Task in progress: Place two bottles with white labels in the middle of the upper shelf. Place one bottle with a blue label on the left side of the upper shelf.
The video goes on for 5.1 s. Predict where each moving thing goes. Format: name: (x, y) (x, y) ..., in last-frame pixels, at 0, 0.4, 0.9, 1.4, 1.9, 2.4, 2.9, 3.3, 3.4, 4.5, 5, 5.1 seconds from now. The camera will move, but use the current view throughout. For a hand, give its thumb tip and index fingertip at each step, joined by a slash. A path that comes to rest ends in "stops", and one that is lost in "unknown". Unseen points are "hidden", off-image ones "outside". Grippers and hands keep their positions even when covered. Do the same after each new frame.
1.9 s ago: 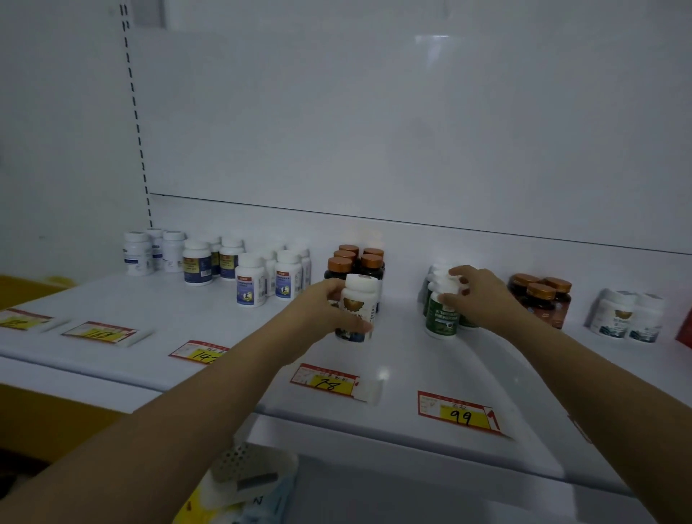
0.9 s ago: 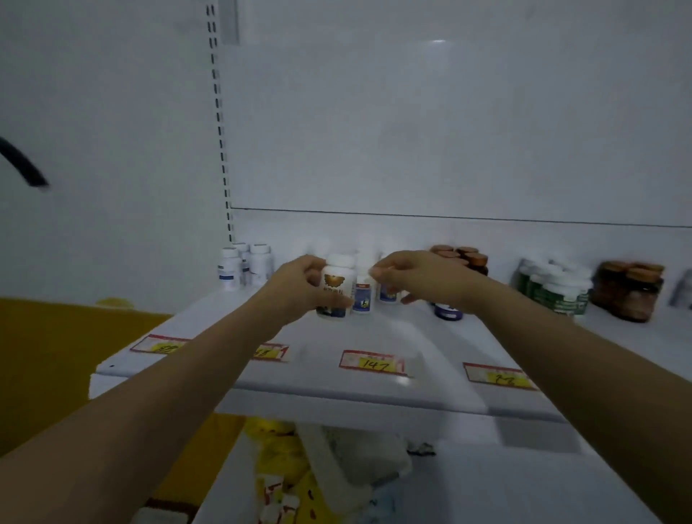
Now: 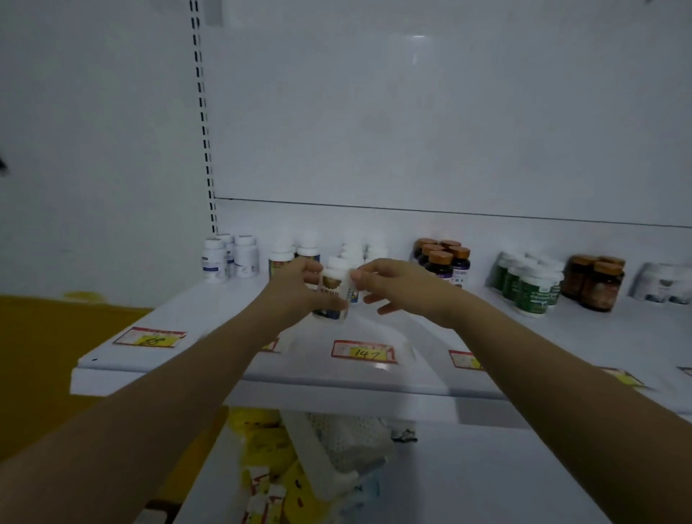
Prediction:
white bottle with gold emblem label: (334, 287) (468, 297) outside outside outside (644, 295) (643, 292) (671, 292) outside stops
left hand: (349, 308)/(330, 276) (445, 326)/(435, 286) outside/(686, 359) outside outside/(677, 297) outside/(659, 298) outside/(654, 303) outside/(679, 307) outside outside outside outside
right hand: (351, 272)/(353, 277) (471, 278)/(467, 285) outside outside outside outside/(689, 275) outside/(690, 269) outside outside outside outside outside

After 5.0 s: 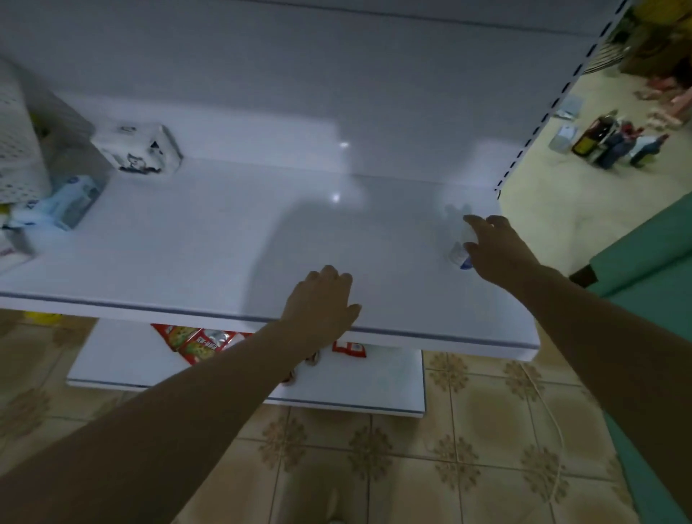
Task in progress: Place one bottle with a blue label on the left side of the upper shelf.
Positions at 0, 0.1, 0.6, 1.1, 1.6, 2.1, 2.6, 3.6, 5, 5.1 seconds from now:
white bottle with blue label: (463, 253) (463, 253) (433, 261) (308, 270) hidden hidden hidden hidden outside outside
left hand: (359, 299)/(345, 280) (350, 302)/(336, 284) (331, 306)/(318, 283) (106, 374)/(113, 293) unknown
right hand: (472, 243)/(470, 215) (475, 243)/(470, 216) (444, 246)/(437, 223) (244, 227)/(319, 143) unknown

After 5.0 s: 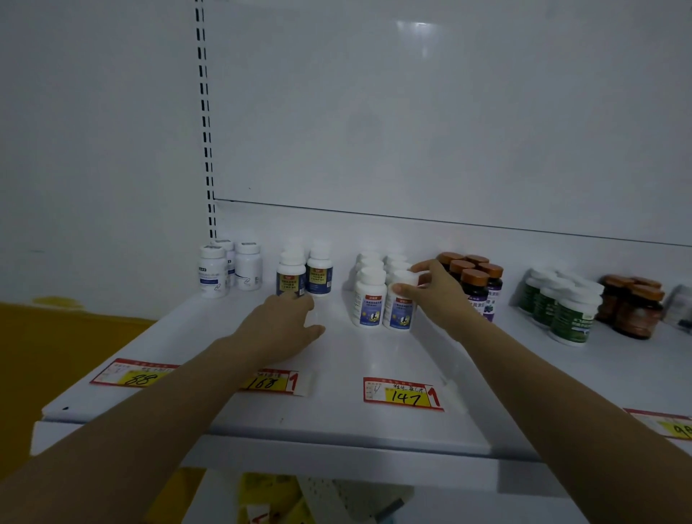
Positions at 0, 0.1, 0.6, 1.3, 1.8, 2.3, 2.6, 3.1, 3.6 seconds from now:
left hand: (326, 321)/(314, 298) (325, 323)/(313, 298) (200, 284)/(185, 267) (221, 296)/(221, 263) (222, 297)/(223, 265) (243, 260)/(240, 216) (284, 307)/(277, 286) (285, 301)/(278, 281) (329, 332)/(301, 281)
right hand: (396, 284)/(410, 270) (393, 285)/(409, 267) (251, 226)/(263, 204) (238, 277)/(252, 279) (233, 279)/(247, 280) (309, 228)/(319, 221) (312, 285)/(313, 287) (307, 283)/(315, 286) (359, 314)/(361, 317)

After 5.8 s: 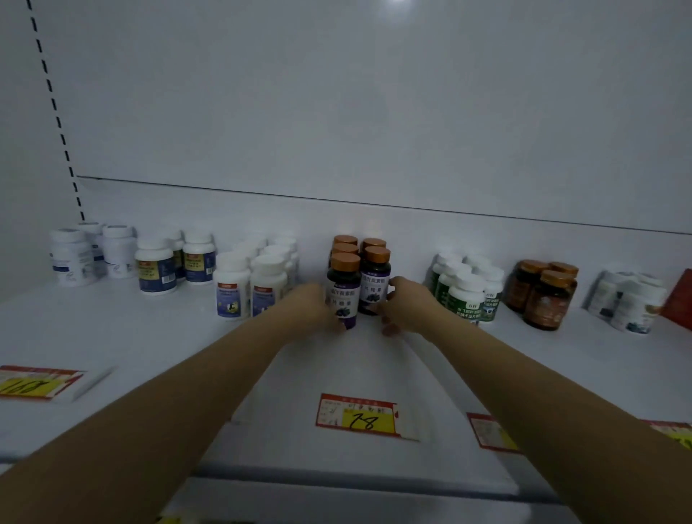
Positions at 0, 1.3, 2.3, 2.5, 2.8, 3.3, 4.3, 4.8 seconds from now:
left hand: (347, 323)/(329, 302) (470, 358)/(427, 326) (477, 338)/(463, 312) (479, 338)/(462, 312) (481, 339)/(456, 309) (507, 300)/(485, 227) (570, 335)/(528, 307) (666, 350)/(614, 326)
right hand: (372, 304)/(381, 296) (507, 363)/(508, 358) (505, 318)/(501, 318) (503, 317)/(498, 319) (499, 318)/(493, 319) (569, 271)/(558, 258) (600, 319)/(586, 311) (691, 349)/(674, 339)

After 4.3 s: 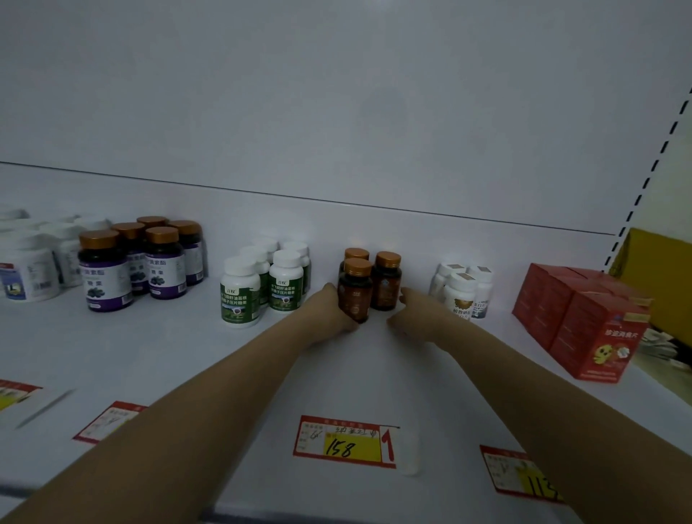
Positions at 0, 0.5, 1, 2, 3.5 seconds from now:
left hand: (359, 328)/(338, 298) (439, 347)/(412, 320) (456, 337)/(445, 317) (621, 402)/(538, 334) (616, 378)/(583, 329)
right hand: (397, 313)/(400, 304) (482, 349)/(481, 338) (479, 338)/(472, 324) outside/(681, 385) (631, 334)/(612, 333)

